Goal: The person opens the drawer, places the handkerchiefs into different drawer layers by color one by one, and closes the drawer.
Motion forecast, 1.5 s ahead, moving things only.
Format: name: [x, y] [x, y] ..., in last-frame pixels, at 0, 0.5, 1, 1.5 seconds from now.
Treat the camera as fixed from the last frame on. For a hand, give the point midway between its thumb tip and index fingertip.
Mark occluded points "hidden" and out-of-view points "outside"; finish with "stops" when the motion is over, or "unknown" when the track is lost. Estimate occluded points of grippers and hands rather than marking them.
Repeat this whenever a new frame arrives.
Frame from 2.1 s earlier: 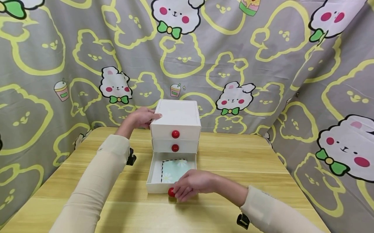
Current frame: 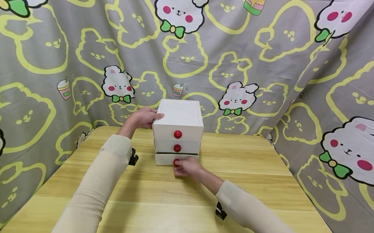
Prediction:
right hand: [174, 166] [175, 162] [175, 163] [184, 166]

